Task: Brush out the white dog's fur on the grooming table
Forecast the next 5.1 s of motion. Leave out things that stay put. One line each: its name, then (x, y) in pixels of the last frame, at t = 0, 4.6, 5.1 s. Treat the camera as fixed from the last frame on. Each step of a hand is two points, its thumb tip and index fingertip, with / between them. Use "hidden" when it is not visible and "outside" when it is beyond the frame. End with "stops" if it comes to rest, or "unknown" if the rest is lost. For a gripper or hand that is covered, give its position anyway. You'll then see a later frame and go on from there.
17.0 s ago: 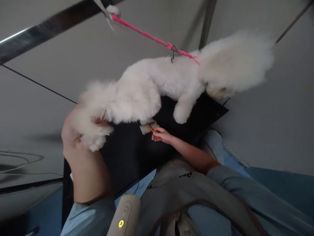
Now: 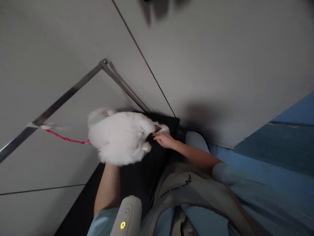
slicker brush with orange handle: (157, 131) hidden (147, 168)
right hand: (161, 142)/(157, 142) (141, 141)/(144, 145) (150, 171)/(152, 172)

